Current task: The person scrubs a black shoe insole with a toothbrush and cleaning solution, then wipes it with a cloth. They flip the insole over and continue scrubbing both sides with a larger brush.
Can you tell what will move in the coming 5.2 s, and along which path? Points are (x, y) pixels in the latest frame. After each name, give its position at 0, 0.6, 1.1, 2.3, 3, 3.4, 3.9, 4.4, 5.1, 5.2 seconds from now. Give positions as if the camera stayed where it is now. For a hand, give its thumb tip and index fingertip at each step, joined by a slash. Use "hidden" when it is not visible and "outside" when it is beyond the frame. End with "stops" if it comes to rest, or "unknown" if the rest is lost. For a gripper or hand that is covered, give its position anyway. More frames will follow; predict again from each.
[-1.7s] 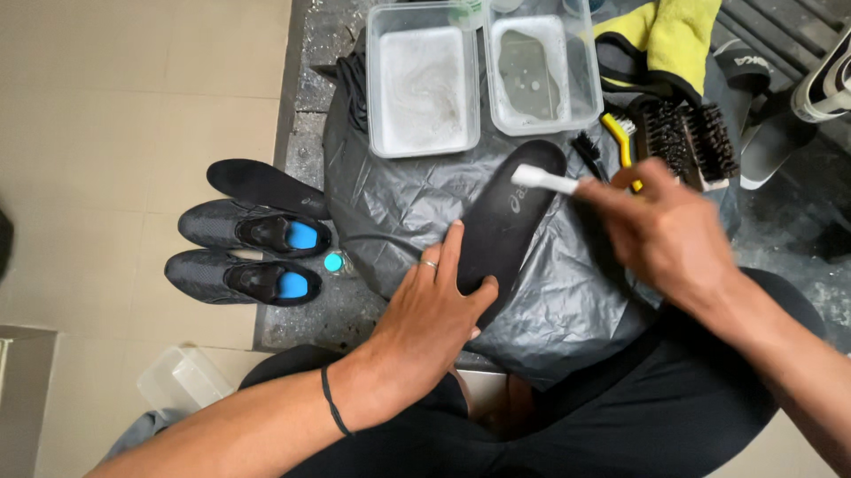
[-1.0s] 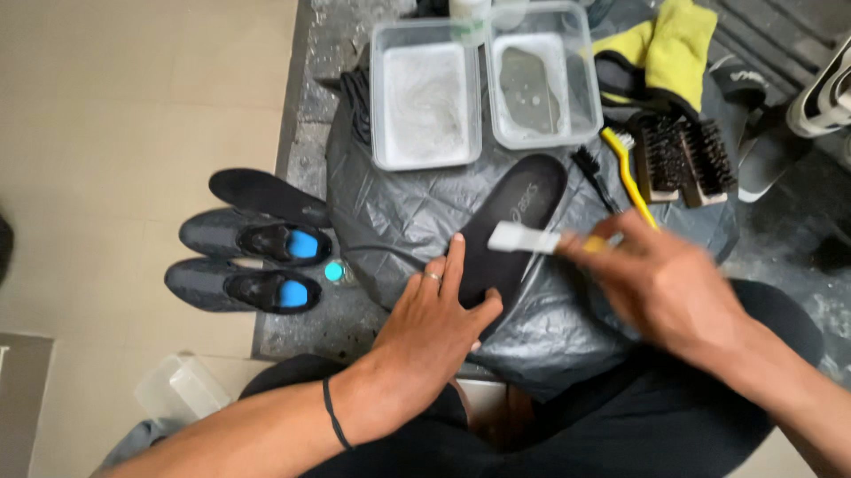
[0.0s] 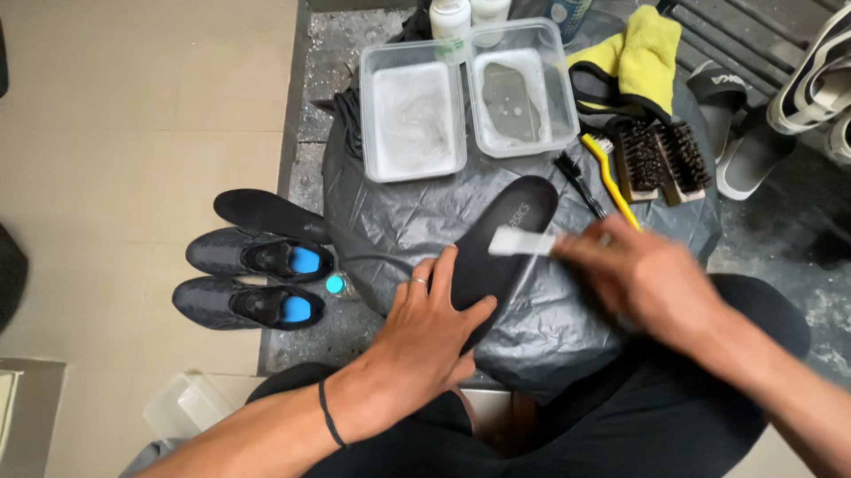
white and yellow toothbrush: (572, 246) (560, 252) (554, 303) (552, 282) (620, 219) (601, 238) (622, 210) (615, 231) (587, 253) (618, 220)
right hand: (595, 273)/(556, 246) (574, 276)/(546, 253) (569, 328)/(538, 299) (563, 304)/(536, 277) (634, 239)/(617, 213) (603, 262)/(593, 233) (628, 229)/(615, 201) (618, 250)/(606, 225) (600, 275)/(572, 250) (622, 245)/(606, 213)

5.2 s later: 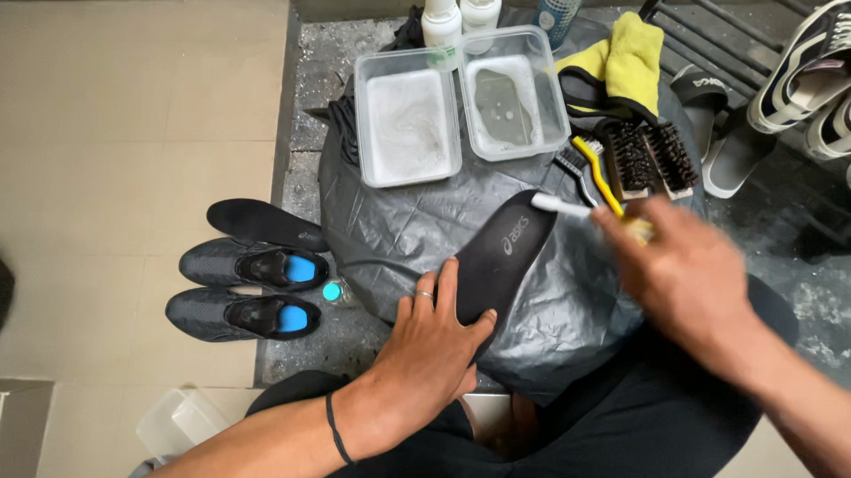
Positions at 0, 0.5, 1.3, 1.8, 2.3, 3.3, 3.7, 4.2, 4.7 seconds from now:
white and yellow toothbrush: (609, 218) (581, 252) (561, 242) (579, 224) (553, 282) (609, 225) (568, 274) (611, 214) (574, 235)
right hand: (613, 242)/(597, 212) (593, 279)/(566, 244) (575, 271)/(548, 237) (591, 256)/(566, 218) (573, 309)/(541, 278) (626, 250)/(601, 222) (593, 297)/(557, 272) (621, 239)/(604, 209) (583, 251)/(564, 246)

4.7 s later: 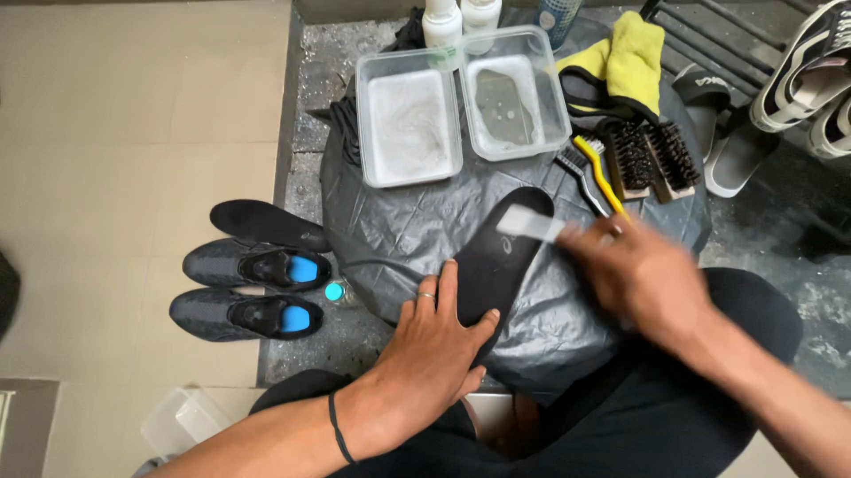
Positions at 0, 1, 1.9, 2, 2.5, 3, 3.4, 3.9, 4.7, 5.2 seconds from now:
white and yellow toothbrush: (574, 235) (599, 223) (592, 220) (546, 273) (575, 226) (563, 232) (549, 247) (586, 224) (519, 285) (557, 258)
right hand: (583, 251)/(565, 246) (609, 242)/(591, 216) (614, 254)/(586, 216) (560, 290)/(530, 269) (588, 255)/(569, 219) (583, 263)/(554, 226) (573, 277)/(541, 243) (607, 259)/(578, 219) (541, 306)/(503, 279) (579, 290)/(545, 259)

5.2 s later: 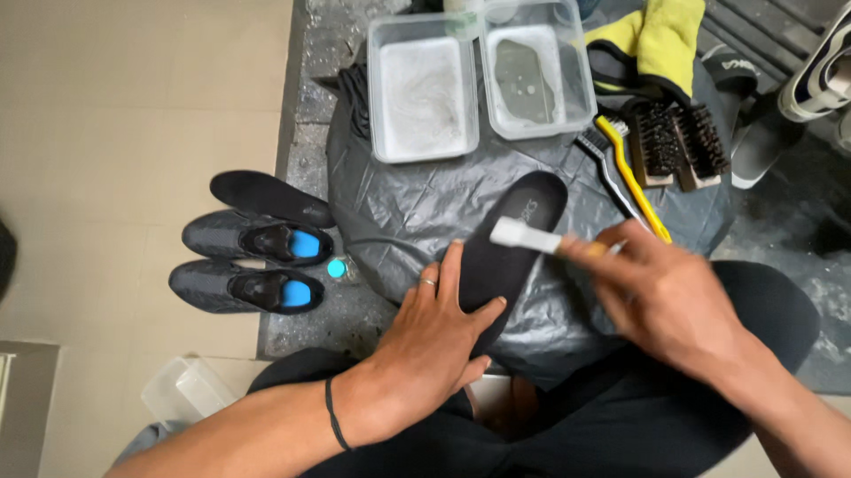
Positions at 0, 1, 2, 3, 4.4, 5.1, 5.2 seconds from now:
white and yellow toothbrush: (574, 246) (578, 240) (658, 183) (606, 246) (445, 100) (459, 89) (467, 89)
black Asics insole: (497, 262) (497, 262) (493, 261) (495, 282) (486, 285) stops
left hand: (481, 359)/(500, 299) (483, 361)/(504, 303) (483, 363)/(506, 302) (507, 252)/(507, 239) (470, 277)/(464, 256) stops
right hand: (596, 280)/(562, 246) (588, 267)/(560, 240) (680, 207)/(652, 177) (635, 258)/(598, 237) (463, 101)/(457, 101) (480, 98)/(472, 87) (492, 106)/(478, 83)

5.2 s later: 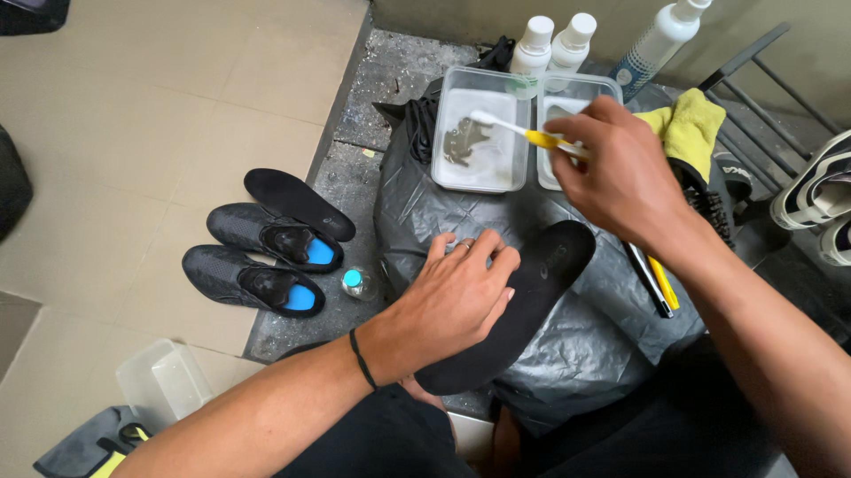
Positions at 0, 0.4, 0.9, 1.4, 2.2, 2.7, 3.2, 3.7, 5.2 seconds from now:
white and yellow toothbrush: (536, 137) (551, 186) (557, 205) (761, 155) (787, 164) (805, 154) (775, 184) (766, 178) (806, 164)
yellow and grey cloth: (683, 134) (683, 134) (683, 134) (691, 144) (691, 115) (714, 108) (731, 98) (712, 110) (715, 102)
left hand: (506, 293)/(505, 273) (509, 295)/(508, 270) (521, 266)/(529, 239) (678, 129)/(691, 131) (723, 113)/(708, 110) (725, 95)/(737, 82) (766, 85)/(745, 85) (760, 95)/(754, 80) (767, 81)/(753, 48)
right hand: (555, 154)/(546, 134) (573, 206)/(565, 186) (572, 225)/(568, 204) (771, 169)/(752, 159) (800, 187)/(793, 174) (812, 183)/(804, 161) (778, 201)/(768, 179) (771, 182)/(763, 165) (813, 166)/(808, 159)

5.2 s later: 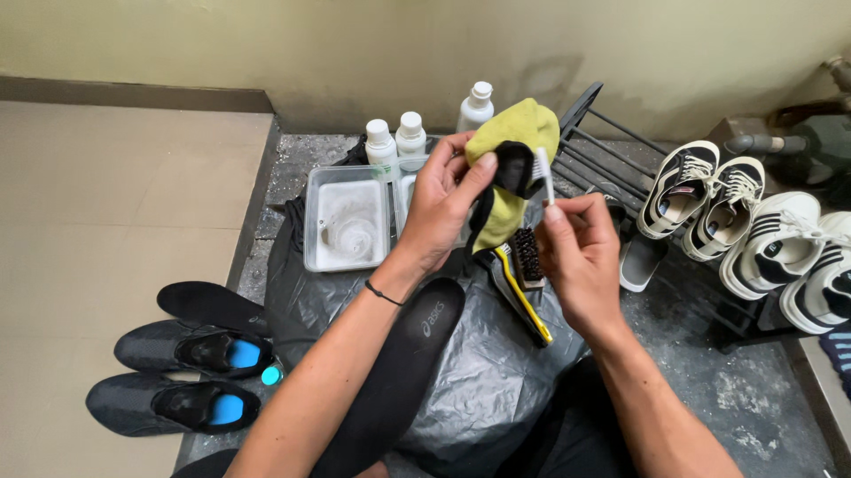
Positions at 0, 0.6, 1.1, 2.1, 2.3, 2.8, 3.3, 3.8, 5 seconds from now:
white and yellow toothbrush: (551, 207) (534, 218) (528, 224) (524, 215) (526, 226) (523, 223) (524, 226) (534, 214) (614, 201)
yellow and grey cloth: (512, 165) (518, 182) (511, 189) (501, 181) (508, 190) (504, 185) (503, 182) (503, 191) (514, 169)
left hand: (492, 157)/(485, 134) (509, 182)/(514, 175) (502, 175)/(500, 169) (491, 159)/(488, 158) (506, 177)/(497, 172) (498, 172)/(488, 172) (499, 168)/(492, 160) (499, 171)/(501, 163) (508, 146)/(503, 135)
right hand: (554, 208)/(552, 203) (536, 215)/(531, 216) (525, 225)/(523, 226) (523, 223)/(524, 227) (526, 225)/(524, 230) (523, 224)/(526, 234) (524, 229)/(524, 231) (538, 216)/(531, 218) (628, 187)/(614, 185)

